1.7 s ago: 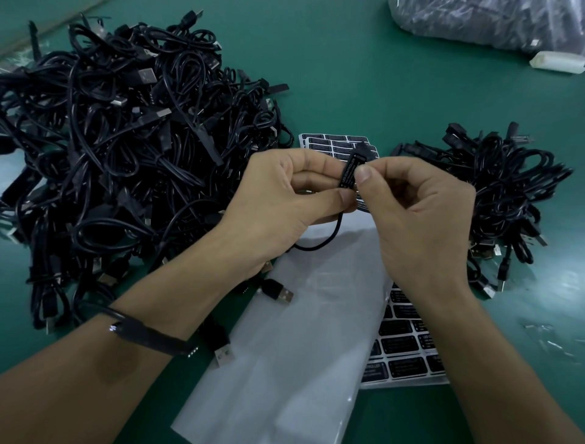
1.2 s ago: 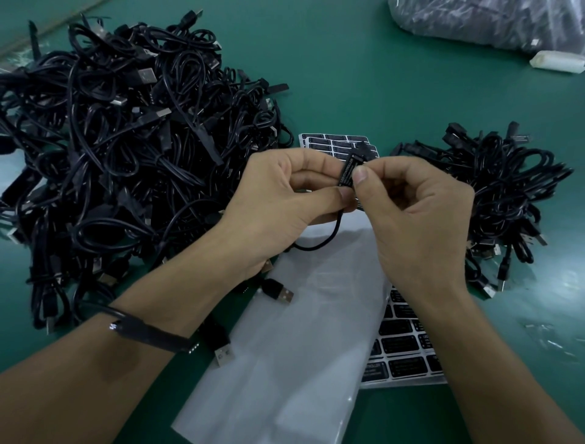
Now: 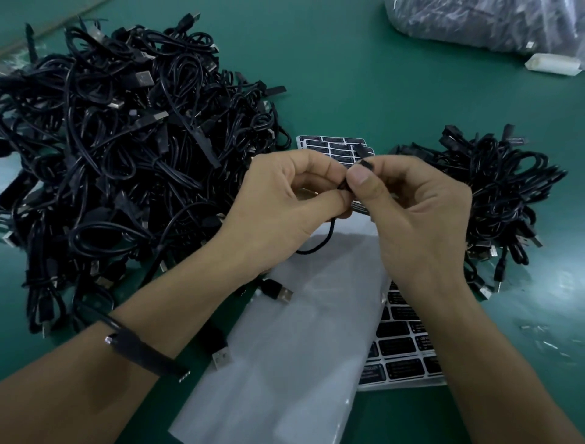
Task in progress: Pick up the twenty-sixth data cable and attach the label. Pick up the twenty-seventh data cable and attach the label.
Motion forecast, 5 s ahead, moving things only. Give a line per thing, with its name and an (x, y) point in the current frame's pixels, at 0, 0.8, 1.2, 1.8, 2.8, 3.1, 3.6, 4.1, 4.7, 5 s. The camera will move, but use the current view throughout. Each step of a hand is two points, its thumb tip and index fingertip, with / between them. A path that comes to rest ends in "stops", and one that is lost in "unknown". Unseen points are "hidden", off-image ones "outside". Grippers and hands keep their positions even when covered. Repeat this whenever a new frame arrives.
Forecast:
black USB data cable: (331, 227) (334, 161) (406, 167) (537, 177) stops
black USB data cable: hidden hidden hidden (253, 117) (361, 144) (374, 117) (364, 69) (318, 156) (339, 170) (343, 182)
right hand: (351, 167)/(354, 167) (321, 189)/(314, 190) unknown

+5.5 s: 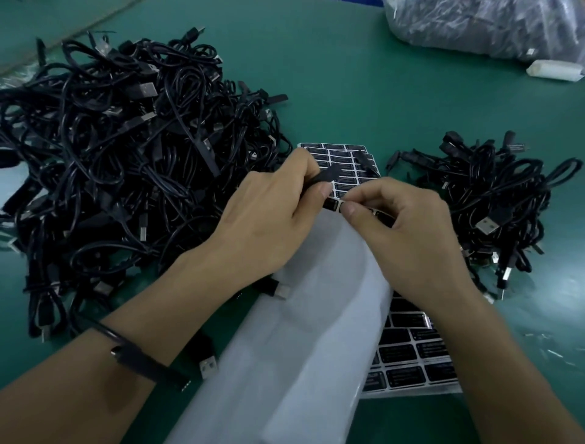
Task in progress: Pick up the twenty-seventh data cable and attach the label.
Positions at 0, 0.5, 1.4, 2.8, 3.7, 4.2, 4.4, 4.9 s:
black USB data cable: (324, 176) (309, 167) (277, 152) hidden (343, 174) stops
white label backing sheet: (292, 331) (297, 333) (308, 329) (328, 333) stops
small black label sticker: (331, 204) (334, 203) (359, 207) (364, 175) (382, 158) (359, 168) (358, 169) (354, 171)
left hand: (328, 182)/(312, 190) (341, 208)/(308, 189) (313, 191)/(275, 180) (314, 147)/(296, 183) (328, 188)/(335, 196) (335, 192)/(343, 196) (340, 199)/(348, 193) (338, 198)/(344, 195)
right hand: (341, 205)/(339, 204) (341, 205)/(352, 193) (357, 205)/(361, 191) (360, 181)/(356, 168) (376, 167)/(376, 171) (358, 176)/(353, 179) (355, 175)/(353, 176) (352, 180)/(349, 182)

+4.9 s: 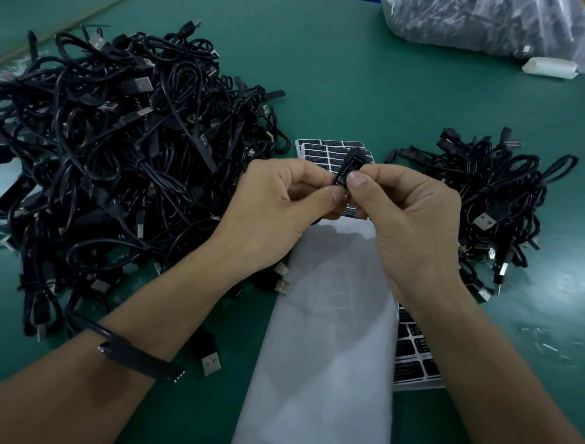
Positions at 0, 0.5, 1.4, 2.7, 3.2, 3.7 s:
black USB data cable: (345, 172) (340, 172) (344, 174) (346, 183) (325, 125) (353, 147)
small black label sticker: (352, 168) (346, 166) (350, 169) (347, 182) (327, 121) (249, 68)
left hand: (335, 194)/(342, 191) (335, 190)/(339, 189) (335, 194)/(340, 190) (336, 199)/(340, 202) (326, 142)/(328, 154) (233, 81)/(275, 90)
right hand: (350, 176)/(347, 178) (343, 173)/(346, 170) (346, 174)/(348, 177) (359, 161)/(355, 167) (314, 203)/(317, 157) (329, 167)/(344, 131)

